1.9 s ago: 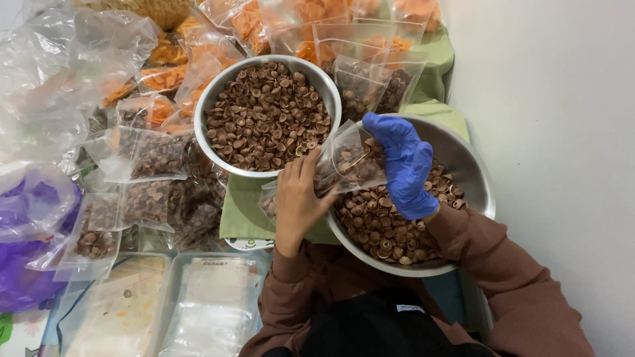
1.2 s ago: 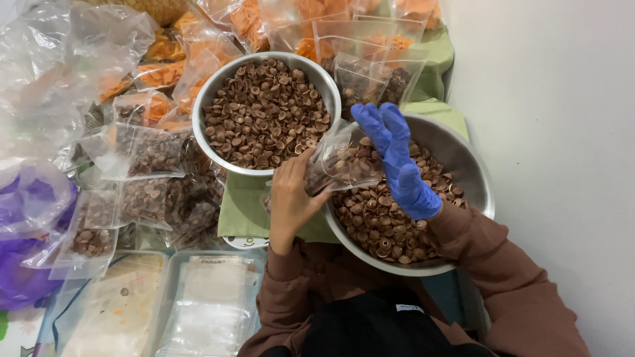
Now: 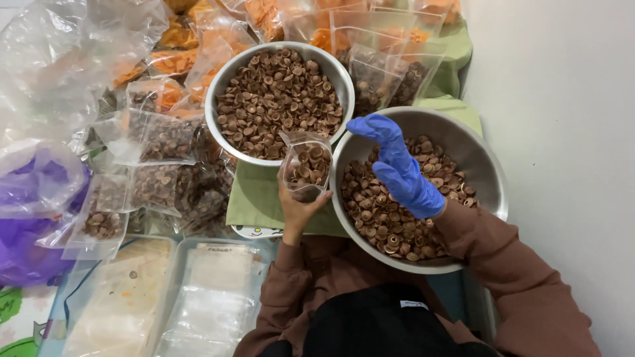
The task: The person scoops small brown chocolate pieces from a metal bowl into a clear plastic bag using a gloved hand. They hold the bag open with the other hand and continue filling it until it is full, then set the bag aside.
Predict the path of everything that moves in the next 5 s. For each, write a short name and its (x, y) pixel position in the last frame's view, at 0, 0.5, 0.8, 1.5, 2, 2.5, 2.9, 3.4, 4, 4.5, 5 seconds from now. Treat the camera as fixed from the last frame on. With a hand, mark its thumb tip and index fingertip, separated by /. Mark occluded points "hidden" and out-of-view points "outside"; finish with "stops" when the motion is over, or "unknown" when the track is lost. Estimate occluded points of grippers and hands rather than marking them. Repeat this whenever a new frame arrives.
clear zip bag of chocolate pieces: (306, 169) (300, 183) (300, 187) (305, 184) (344, 123) (390, 104) (390, 116) (381, 139) (377, 149) (377, 152) (384, 160)
left hand: (331, 193)/(287, 159) (307, 211)/(292, 161) (302, 233)/(300, 187) (319, 216)/(309, 182) (362, 151)/(329, 125) (396, 174)/(378, 117) (396, 164)/(385, 134) (383, 141)/(365, 134) (345, 125)/(348, 124) (348, 132)/(349, 132) (362, 147)/(369, 144)
right hand: (378, 165)/(368, 118) (350, 168)/(343, 138) (344, 184)/(335, 157) (316, 233)/(305, 167) (319, 198)/(335, 133) (371, 125)/(390, 117) (374, 158)/(389, 127) (365, 147)/(377, 116) (383, 131)/(381, 117) (392, 126)/(393, 117) (376, 140)/(377, 134)

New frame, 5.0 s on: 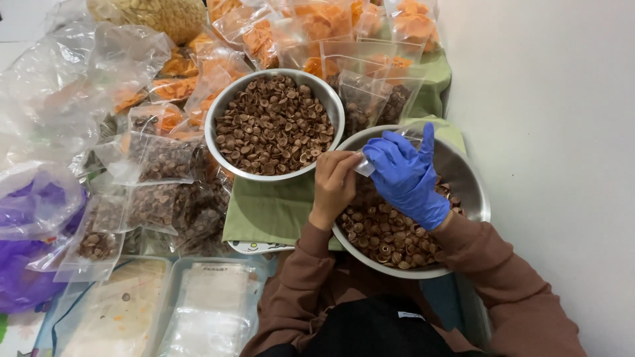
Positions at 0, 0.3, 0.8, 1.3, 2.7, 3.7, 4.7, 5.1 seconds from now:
right hand: (366, 153)/(367, 147) (366, 152)/(362, 150) (365, 154)/(363, 153) (364, 159)/(363, 155) (376, 151)/(371, 150) (381, 156)/(368, 153) (384, 149)/(381, 155) (385, 150)/(379, 151)

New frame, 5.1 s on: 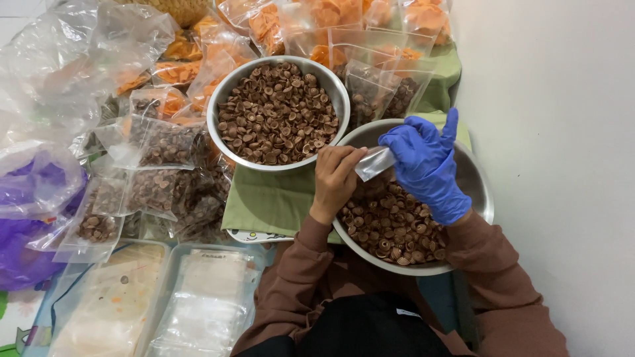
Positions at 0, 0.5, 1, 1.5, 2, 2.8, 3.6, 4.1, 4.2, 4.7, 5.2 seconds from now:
left hand: (349, 154)/(365, 149) (348, 153)/(364, 148) (346, 155)/(364, 150) (346, 156)/(364, 150) (350, 155)/(365, 151) (348, 153)/(364, 149) (349, 151)/(360, 146) (344, 149)/(351, 142) stops
right hand: (391, 144)/(385, 144) (405, 141)/(398, 139) (393, 142)/(394, 146) (389, 143)/(396, 145) (404, 144)/(397, 143) (402, 138)/(400, 141) (425, 134)/(416, 128) (419, 128)/(420, 126) (418, 126)/(417, 126) (414, 128)/(415, 127) (411, 130)/(413, 128)

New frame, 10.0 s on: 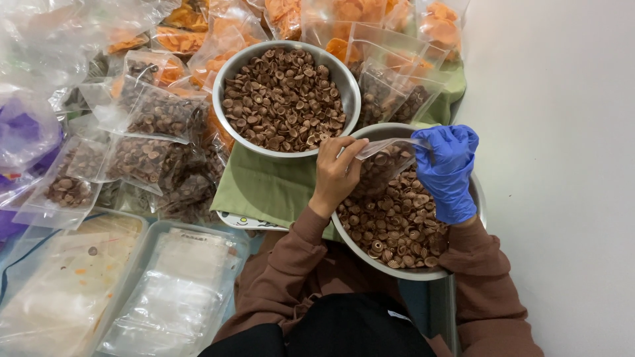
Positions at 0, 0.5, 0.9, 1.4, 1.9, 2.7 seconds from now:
right hand: (414, 135)/(419, 141) (415, 140)/(420, 136) (410, 137)/(414, 139) (406, 138)/(412, 141) (402, 139)/(409, 143) (400, 141)/(402, 144)

